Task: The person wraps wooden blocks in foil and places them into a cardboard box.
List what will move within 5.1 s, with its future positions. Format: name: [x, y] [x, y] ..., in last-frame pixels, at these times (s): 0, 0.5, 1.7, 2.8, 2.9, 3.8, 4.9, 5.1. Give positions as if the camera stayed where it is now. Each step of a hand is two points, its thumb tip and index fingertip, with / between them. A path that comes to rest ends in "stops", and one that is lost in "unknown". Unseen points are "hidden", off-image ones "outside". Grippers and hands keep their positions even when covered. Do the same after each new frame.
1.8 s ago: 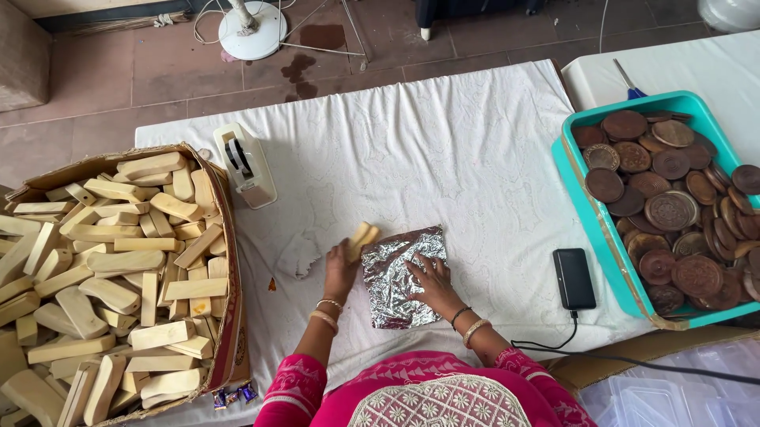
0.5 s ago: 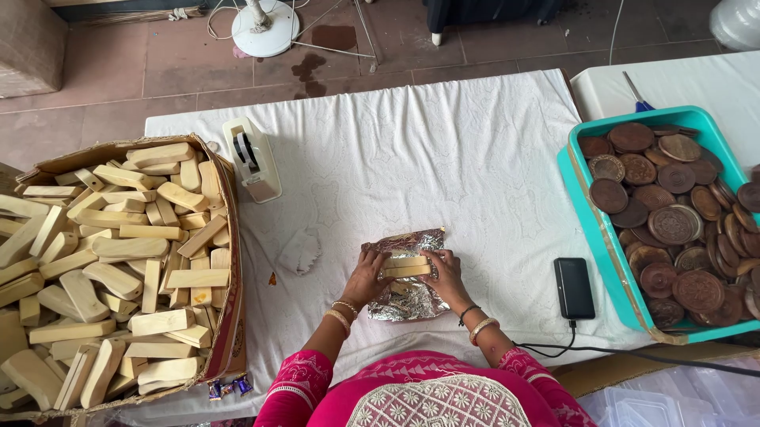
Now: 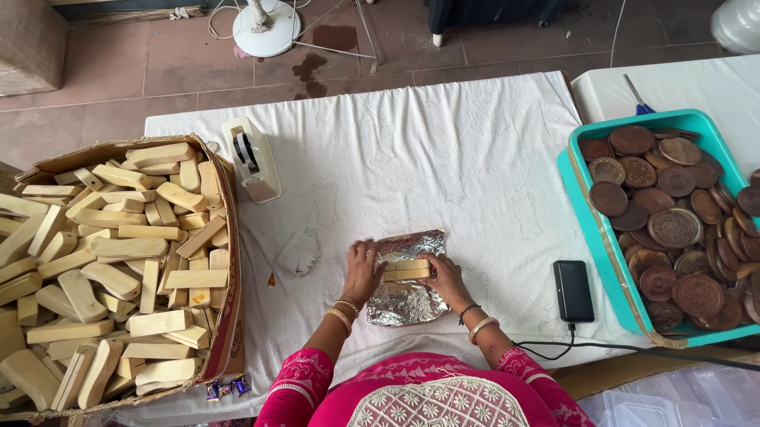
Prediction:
silver and orange foil sheet: [406, 282] [399, 274] [399, 269] [399, 263] [398, 262] [394, 253] [400, 254] [407, 254]
left hand: [389, 263]/[382, 242] [373, 235]/[374, 235] [380, 269]/[389, 258] [392, 280]/[388, 261] [395, 283]/[389, 263] [374, 248]/[373, 246] [389, 265]/[393, 245] [389, 265]/[393, 247]
right hand: [419, 281]/[419, 258] [414, 267]/[417, 242] [414, 263]/[410, 255] [415, 285]/[409, 277] [407, 280]/[411, 271] [406, 249]/[410, 244] [412, 241]/[416, 238] [424, 237]/[426, 235]

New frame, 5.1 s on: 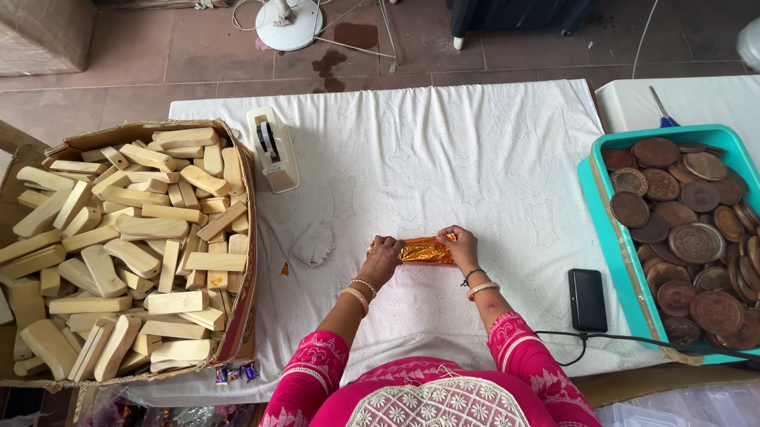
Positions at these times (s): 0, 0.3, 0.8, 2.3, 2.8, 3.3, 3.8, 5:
silver and orange foil sheet: [418, 250] [420, 251] [412, 254] [398, 245] [395, 246] [396, 251] [400, 248] [403, 239]
left hand: [400, 261]/[404, 242] [401, 263]/[404, 244] [399, 263]/[404, 245] [384, 260]/[379, 241] [381, 265]/[376, 247] [384, 270]/[376, 251] [385, 265]/[385, 241] [389, 250]/[410, 233]
right hand: [435, 235]/[438, 233] [443, 235]/[441, 228] [421, 271]/[418, 243] [428, 239]/[418, 234] [426, 242]/[422, 236] [427, 243]/[418, 238] [408, 254]/[413, 239] [418, 249]/[419, 231]

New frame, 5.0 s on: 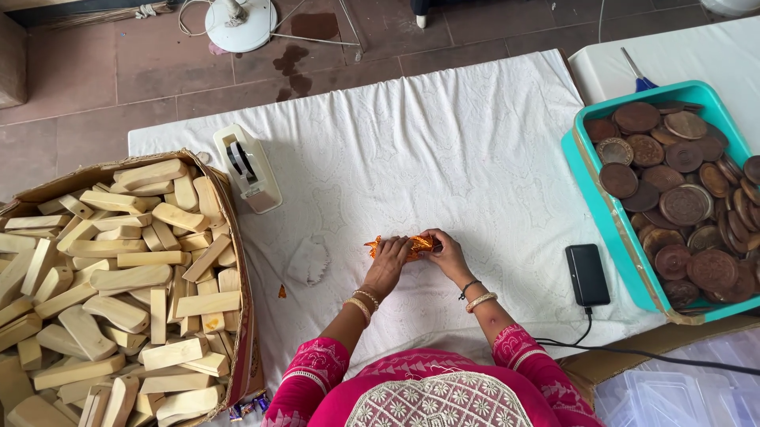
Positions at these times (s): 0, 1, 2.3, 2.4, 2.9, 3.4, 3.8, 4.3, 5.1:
left hand: [394, 260]/[413, 239] [403, 260]/[402, 254] [401, 268]/[415, 254] stops
right hand: [423, 253]/[422, 235] [424, 259]/[427, 250] [424, 245]/[420, 243] [428, 240]/[423, 238] [436, 250]/[437, 241] [447, 246]/[446, 233] [439, 249]/[431, 242] [436, 245]/[430, 237] [424, 237]/[420, 235]

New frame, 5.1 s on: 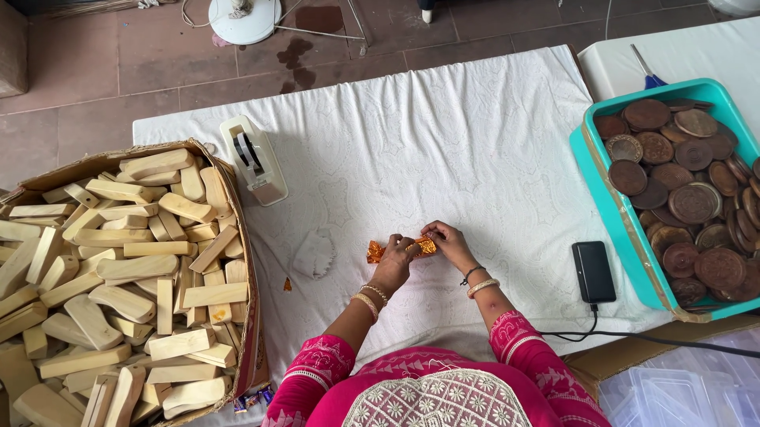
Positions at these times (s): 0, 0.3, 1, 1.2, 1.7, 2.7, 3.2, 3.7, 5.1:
left hand: [403, 258]/[419, 250] [402, 258]/[419, 250] [406, 253]/[408, 243] [397, 267]/[394, 253] [375, 251]/[379, 246] [402, 260]/[391, 243] [403, 256]/[389, 235] [397, 249]/[386, 238] [394, 236]/[379, 229]
right hand: [427, 232]/[423, 231] [428, 231]/[423, 231] [418, 253]/[418, 238] [417, 254]/[418, 239] [416, 256]/[418, 241] [416, 256]/[418, 241] [415, 253]/[416, 240] [413, 248]/[423, 233] [432, 227]/[436, 218]

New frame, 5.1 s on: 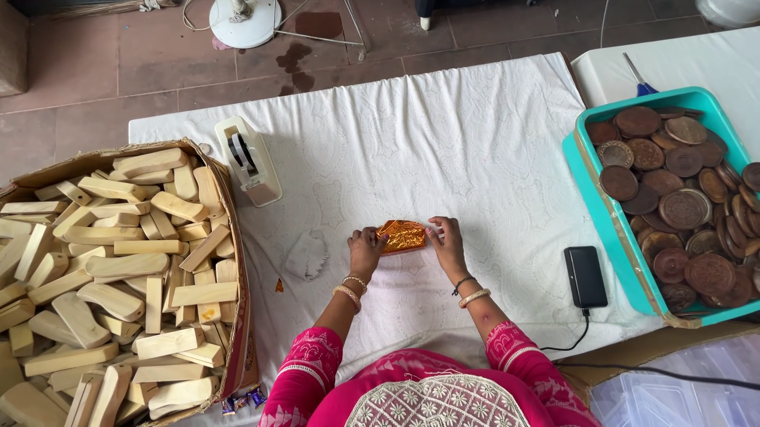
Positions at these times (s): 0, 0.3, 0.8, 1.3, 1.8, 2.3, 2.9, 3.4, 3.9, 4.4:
left hand: [389, 237]/[374, 230] [394, 249]/[394, 231] [390, 258]/[391, 231] [392, 258]/[390, 232] [390, 259]/[385, 233] [391, 252]/[377, 229] [389, 258]/[368, 226] [376, 309]/[375, 286] [328, 320]/[329, 313] [210, 265]/[196, 251]
right hand: [426, 229]/[430, 220] [412, 247]/[412, 226] [413, 250]/[413, 228] [414, 253]/[414, 228] [412, 252]/[413, 227] [413, 246]/[415, 224] [422, 251]/[440, 227] [434, 317]/[432, 296] [435, 328]/[432, 306] [432, 326]/[429, 304]

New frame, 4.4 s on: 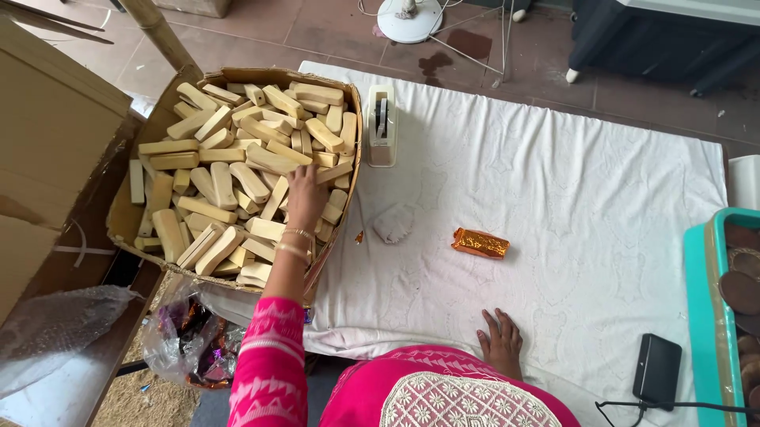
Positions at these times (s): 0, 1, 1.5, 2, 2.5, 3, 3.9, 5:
pair of pale wooden blocks: [330, 174] [387, 299] [389, 295] [450, 297] [453, 296] [451, 294] [465, 303] [446, 298]
small white cloth: [392, 222] [388, 228] [417, 270] [456, 303] [454, 299] [454, 304] [470, 310] [459, 313]
left hand: [323, 183]/[319, 167] [379, 295]/[376, 289] [378, 290]/[379, 286] [454, 299]/[454, 287] [458, 291]/[457, 287] [449, 289]/[454, 284] [456, 287]/[464, 282] [432, 281]/[435, 276]
right hand: [479, 330]/[484, 310] [397, 253]/[388, 231] [419, 276]/[423, 264] [445, 318]/[449, 300] [453, 314]/[466, 287] [462, 318]/[468, 288] [461, 320]/[466, 314] [469, 327]/[471, 301]

